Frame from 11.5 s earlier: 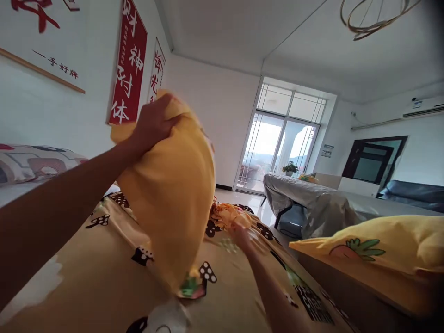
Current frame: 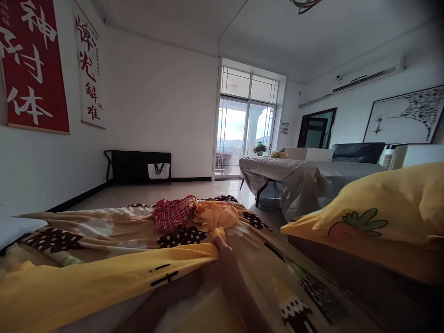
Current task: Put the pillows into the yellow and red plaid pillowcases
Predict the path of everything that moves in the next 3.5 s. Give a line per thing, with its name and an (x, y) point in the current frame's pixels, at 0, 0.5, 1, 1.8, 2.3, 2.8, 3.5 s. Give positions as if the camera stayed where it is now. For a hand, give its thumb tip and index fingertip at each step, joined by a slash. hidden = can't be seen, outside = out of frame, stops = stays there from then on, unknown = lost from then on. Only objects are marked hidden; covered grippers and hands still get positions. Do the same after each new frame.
white pillow: hidden hidden (101, 327) outside outside outside outside
right hand: (209, 260)/(210, 251) (211, 263)/(211, 250) (216, 261)/(207, 252) (220, 264)/(210, 255) (219, 263)/(210, 248) stops

